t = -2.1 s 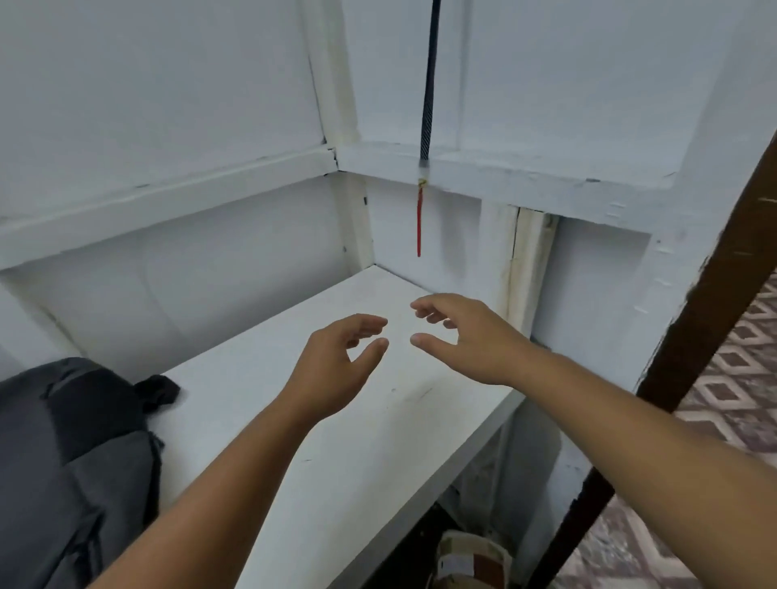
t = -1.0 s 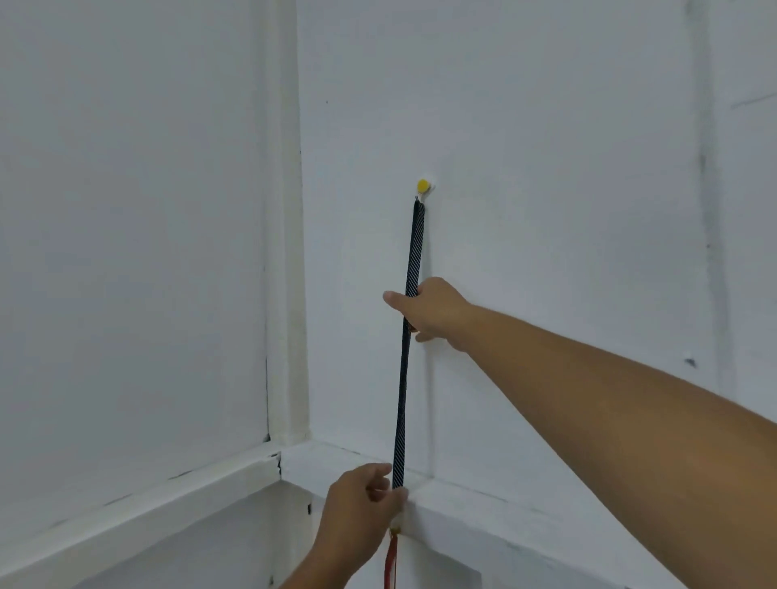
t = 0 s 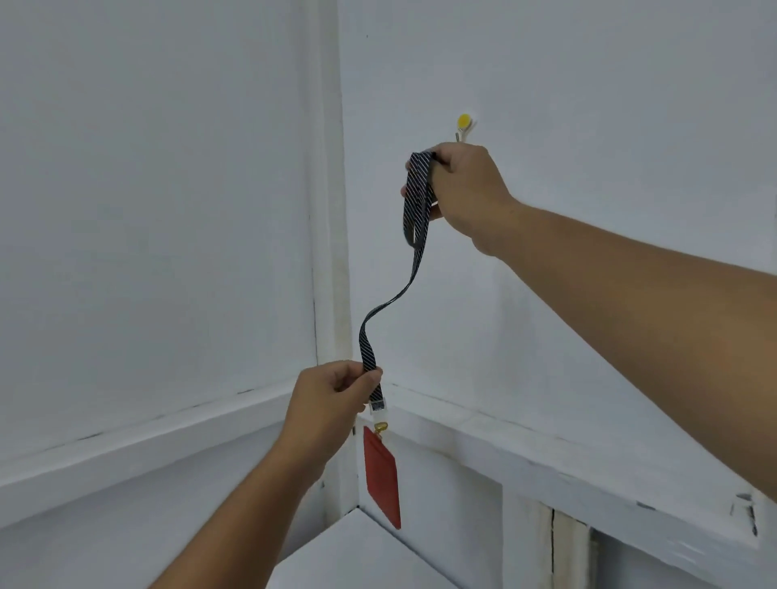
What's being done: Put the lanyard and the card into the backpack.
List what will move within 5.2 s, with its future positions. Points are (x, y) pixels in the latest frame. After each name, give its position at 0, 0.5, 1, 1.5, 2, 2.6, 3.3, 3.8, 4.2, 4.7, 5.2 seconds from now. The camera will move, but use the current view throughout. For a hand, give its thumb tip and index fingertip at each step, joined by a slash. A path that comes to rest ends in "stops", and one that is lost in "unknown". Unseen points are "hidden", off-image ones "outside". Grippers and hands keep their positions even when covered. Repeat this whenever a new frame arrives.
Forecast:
striped lanyard with red card holder: (368, 358) (202, 517) hidden hidden hidden hidden hidden hidden hidden hidden hidden
left hand: (376, 369)/(383, 382) (199, 484)/(204, 512) outside unknown
right hand: (430, 169)/(412, 181) (272, 304)/(246, 311) unknown

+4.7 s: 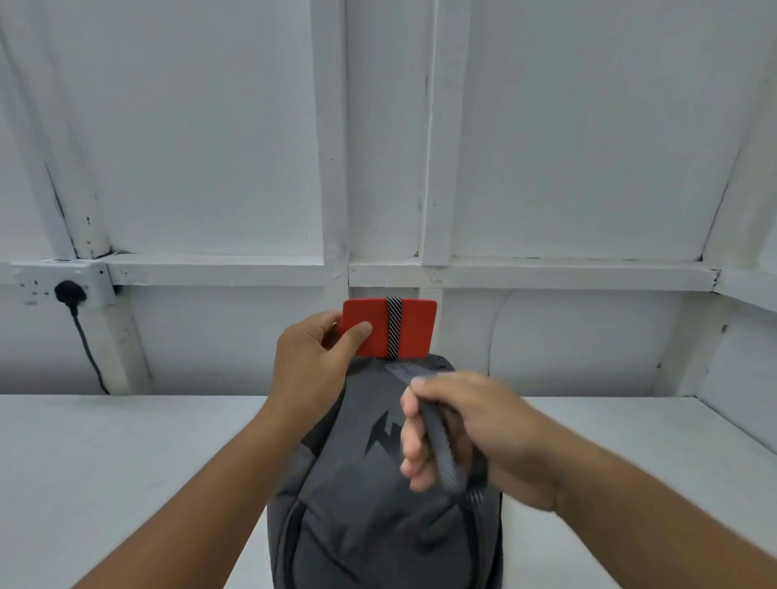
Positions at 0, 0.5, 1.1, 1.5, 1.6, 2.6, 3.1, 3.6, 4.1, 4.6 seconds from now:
striped lanyard with red card holder: (392, 328) (417, 384) (378, 371) (386, 421) (384, 428) (336, 502) (400, 498) hidden hidden hidden
dark grey backpack: (379, 486) (379, 486) (379, 486) (379, 486) (379, 486) (394, 489) (384, 474) (392, 503) (393, 481) (384, 490)
left hand: (371, 322)/(369, 313) (395, 373)/(398, 362) (352, 367)/(354, 361) (362, 434)/(360, 410) (360, 446)/(356, 419) (308, 498)/(314, 492) (384, 502)/(379, 494) (407, 457)/(404, 428) (372, 481)/(378, 500) (374, 571)/(377, 520)
right hand: (406, 380)/(404, 418) (439, 226)/(386, 306) (442, 359)/(378, 372) (401, 396)/(374, 411) (393, 404)/(368, 420) outside/(391, 570) (405, 346)/(395, 355) (408, 390)/(395, 388) (414, 473)/(402, 458) outside/(402, 573)

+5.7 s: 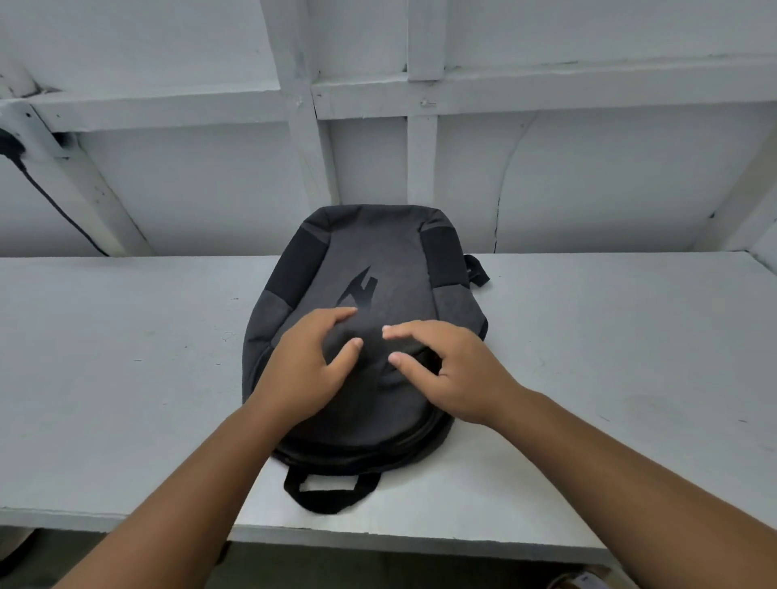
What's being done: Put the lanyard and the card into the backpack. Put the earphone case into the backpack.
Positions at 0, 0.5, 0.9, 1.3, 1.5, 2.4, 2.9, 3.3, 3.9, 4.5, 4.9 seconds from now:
left hand: (356, 341)/(352, 308) (403, 328)/(401, 298) (461, 305)/(469, 281) (765, 432)/outside unknown
right hand: (396, 353)/(387, 331) (432, 342)/(422, 322) (475, 319)/(473, 300) outside unknown

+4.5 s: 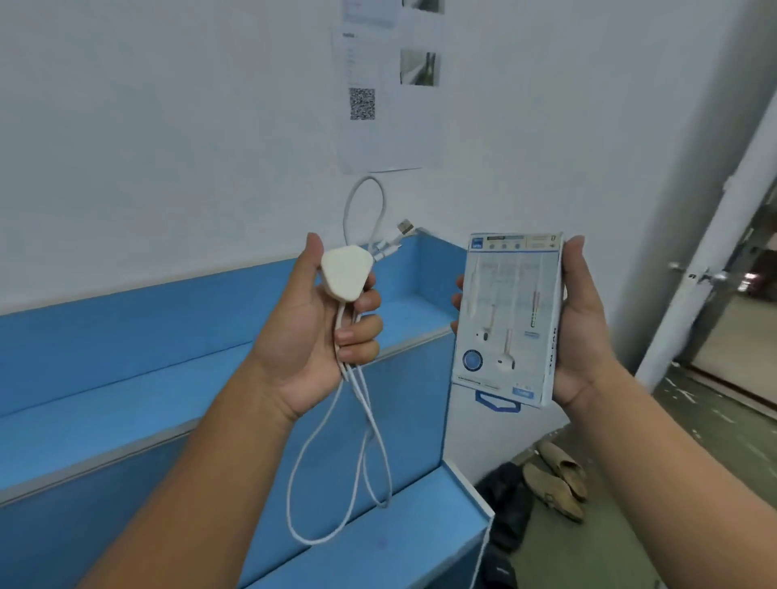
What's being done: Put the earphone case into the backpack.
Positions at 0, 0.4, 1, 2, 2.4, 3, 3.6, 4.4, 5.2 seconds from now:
white and blue earphone box: (507, 318) outside hidden hidden hidden hidden hidden hidden hidden
white charging cable: (350, 376) outside hidden hidden hidden hidden hidden hidden hidden
white three-pin charger plug: (346, 271) outside hidden hidden hidden hidden hidden hidden hidden
left hand: (318, 233)/(371, 284) outside unknown
right hand: (571, 237)/(474, 255) outside unknown

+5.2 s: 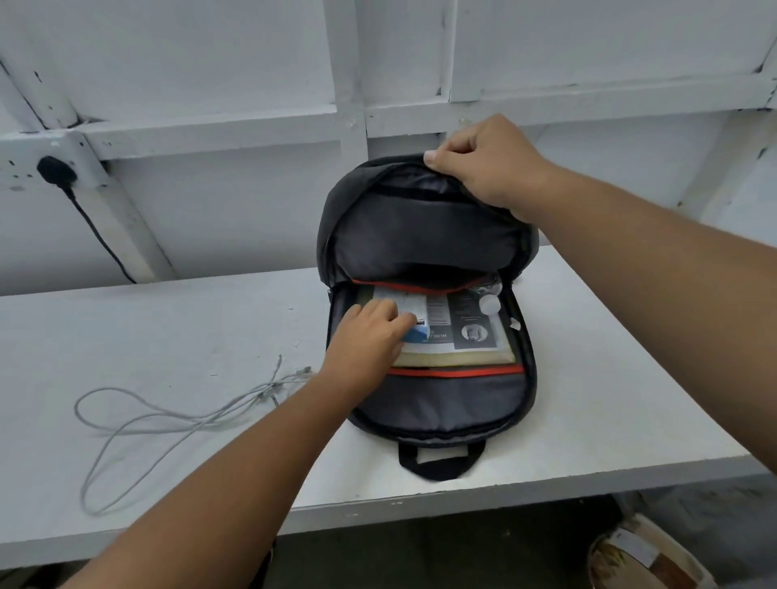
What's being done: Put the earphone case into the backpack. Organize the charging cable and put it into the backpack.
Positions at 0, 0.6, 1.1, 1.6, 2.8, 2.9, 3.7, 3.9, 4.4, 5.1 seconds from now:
dark grey backpack: (431, 304) (432, 328) (431, 320) stops
white charging cable: (194, 421) (194, 421) (194, 421) (194, 421) (191, 368) (188, 357) (228, 392) (218, 390) (179, 343) (196, 274)
left hand: (390, 342)/(403, 323) (402, 324)/(386, 293) (400, 368)/(392, 333) (398, 398)/(392, 368) (251, 296)/(237, 290) (235, 278)/(216, 273) (231, 316)/(240, 346) (226, 301)/(237, 324) (117, 170)/(153, 167) (158, 275)/(178, 309)
right hand: (426, 153)/(429, 172) (436, 217)/(430, 231) (443, 387)/(440, 384) (416, 383)/(433, 395) (238, 326)/(252, 317) (229, 302)/(240, 307) (288, 322)/(266, 318) (259, 300)/(254, 315) (227, 371)/(217, 400) (237, 276)/(240, 296)

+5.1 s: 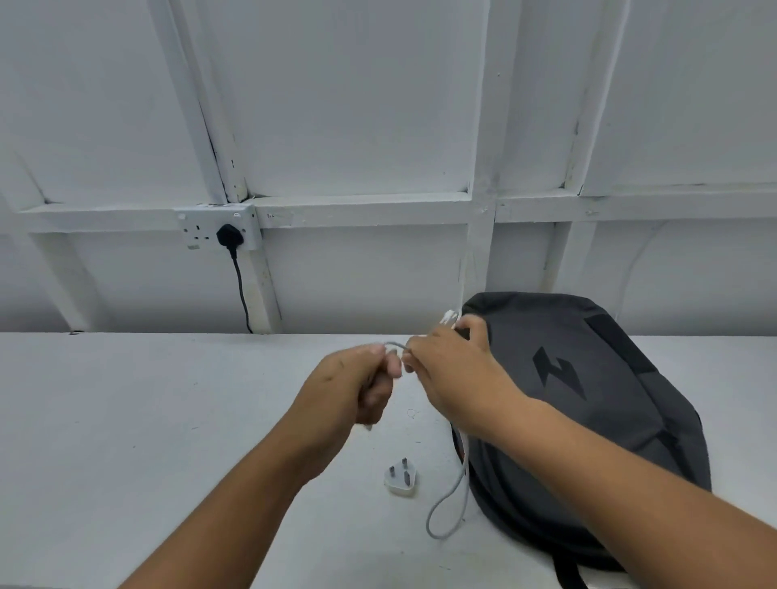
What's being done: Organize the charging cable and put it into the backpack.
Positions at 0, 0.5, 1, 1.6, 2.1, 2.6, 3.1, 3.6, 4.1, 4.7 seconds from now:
white charging cable: (407, 350) (362, 394) (389, 368) (350, 348) (385, 377) (353, 319) (362, 368) (323, 383) (321, 393) (350, 384)
left hand: (378, 347)/(398, 383) (377, 283)/(397, 301) (380, 373)/(367, 415) (331, 257)/(367, 268) (372, 374)/(359, 425) (322, 263)/(368, 269) (384, 323)/(367, 348) (334, 337)/(338, 378) stops
right hand: (415, 349)/(413, 369) (366, 423)/(356, 445) (412, 360)/(403, 357) (361, 424)/(362, 442) (394, 363)/(413, 362) (343, 382)/(354, 404) (372, 383)/(358, 372) (387, 346)/(379, 367) (376, 402)/(366, 419) (338, 392)/(354, 409)

